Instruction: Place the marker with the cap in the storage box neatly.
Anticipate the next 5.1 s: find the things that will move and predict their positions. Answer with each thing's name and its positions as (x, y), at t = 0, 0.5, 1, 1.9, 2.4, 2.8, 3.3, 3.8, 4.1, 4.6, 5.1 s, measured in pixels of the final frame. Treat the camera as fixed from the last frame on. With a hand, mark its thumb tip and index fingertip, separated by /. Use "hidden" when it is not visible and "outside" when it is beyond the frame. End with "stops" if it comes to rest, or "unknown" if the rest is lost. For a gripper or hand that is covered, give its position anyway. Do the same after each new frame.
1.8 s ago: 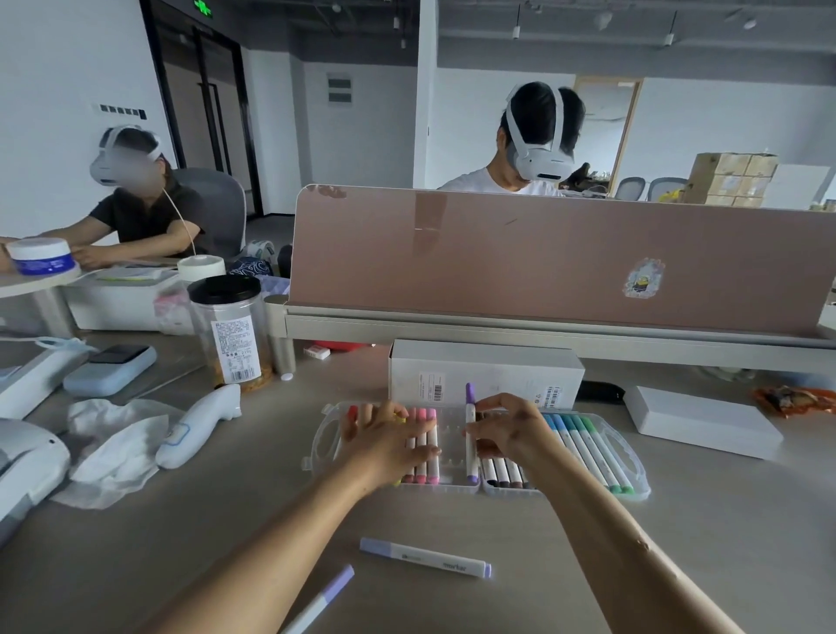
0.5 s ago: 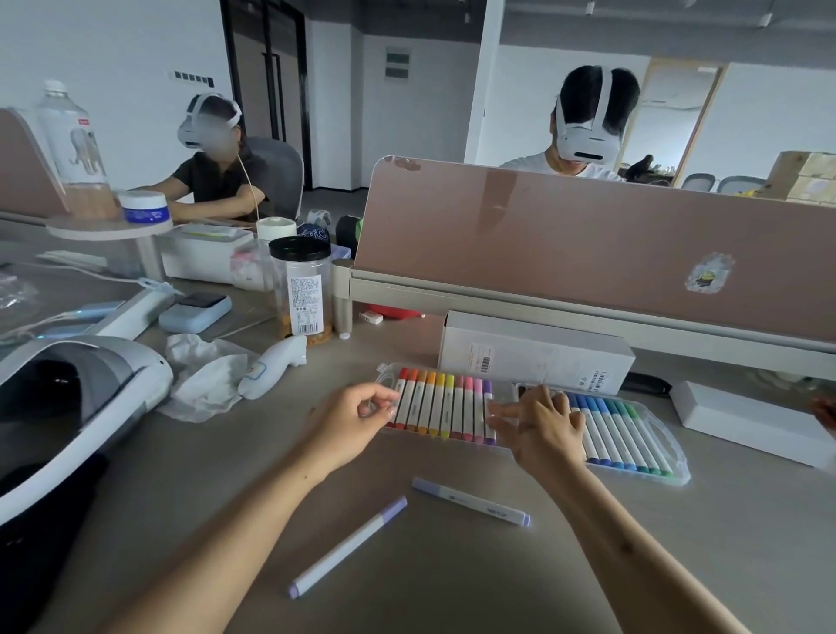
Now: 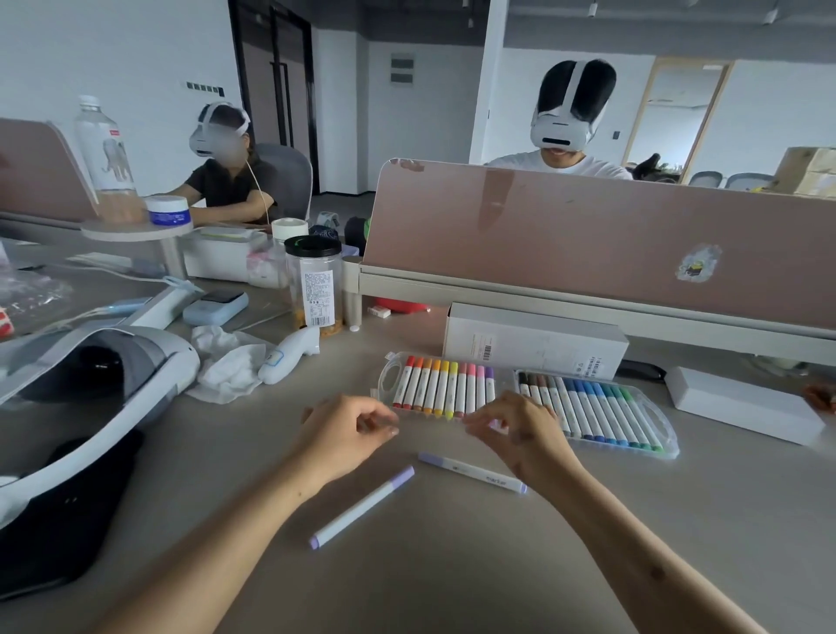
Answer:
white marker with lavender cap: (362, 507) (364, 499) (403, 442) (502, 396) (499, 398) (503, 396) (503, 396) (503, 396) (503, 396) (503, 396) (509, 400)
white marker with periwinkle cap: (473, 473) (465, 470) (501, 418) (543, 388) (538, 389) (525, 400) (515, 394) (511, 397) (511, 397) hidden hidden
left hand: (397, 426)/(399, 424) (402, 488)/(402, 475) (444, 420)/(440, 415) (508, 383)/(512, 359) (507, 389)/(505, 370) (501, 385)/(500, 365) (457, 388)/(458, 365) (436, 391)/(430, 362) (416, 388)/(394, 359) (434, 400)/(374, 364) (433, 395)/(387, 357)
right hand: (465, 423)/(462, 415) (462, 463)/(460, 450) (498, 425)/(501, 425) (532, 385)/(541, 378) (530, 384)/(539, 376) (517, 397)/(526, 381) (503, 387)/(520, 375) (509, 398)/(511, 383) (511, 398)/(508, 387) (576, 420)/(622, 380) (589, 425)/(661, 387)

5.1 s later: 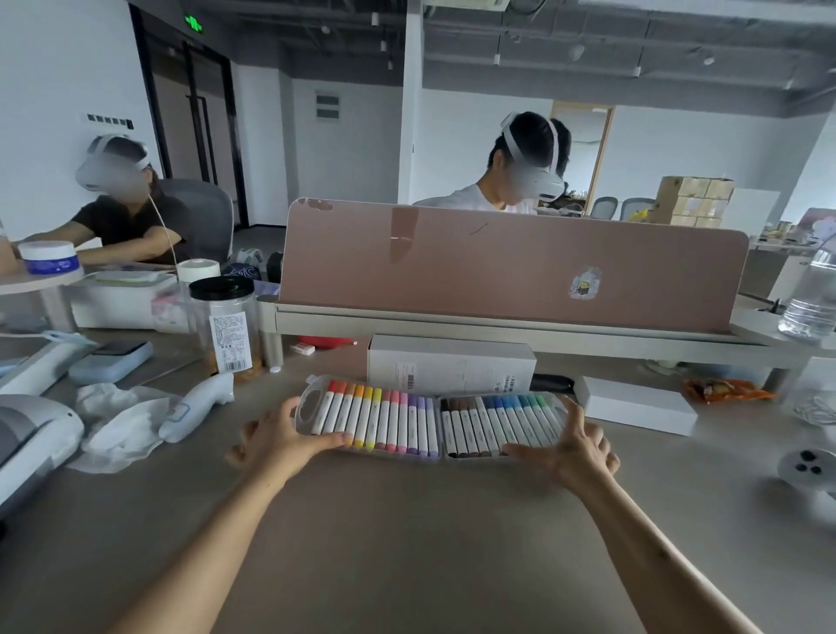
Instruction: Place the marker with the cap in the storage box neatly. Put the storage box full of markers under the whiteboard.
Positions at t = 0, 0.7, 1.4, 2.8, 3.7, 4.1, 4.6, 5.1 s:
clear plastic marker storage box: (439, 421) (438, 390) (415, 394) (411, 386) (482, 434) (601, 441) outside hidden
white marker with dark purple cap: (422, 426) hidden hidden hidden hidden hidden outside hidden
white marker with lavender cap: (431, 427) hidden hidden hidden hidden hidden outside hidden
left hand: (352, 432)/(305, 398) (437, 348)/(408, 316) (400, 367)/(385, 340) (384, 352)/(388, 311) (449, 465)/(462, 411) (553, 428)/(509, 372) outside unknown
right hand: (504, 443)/(564, 398) (496, 341)/(490, 331) (467, 345)/(476, 311) (455, 330)/(448, 315) (517, 415)/(507, 411) (716, 444)/(705, 385) outside unknown

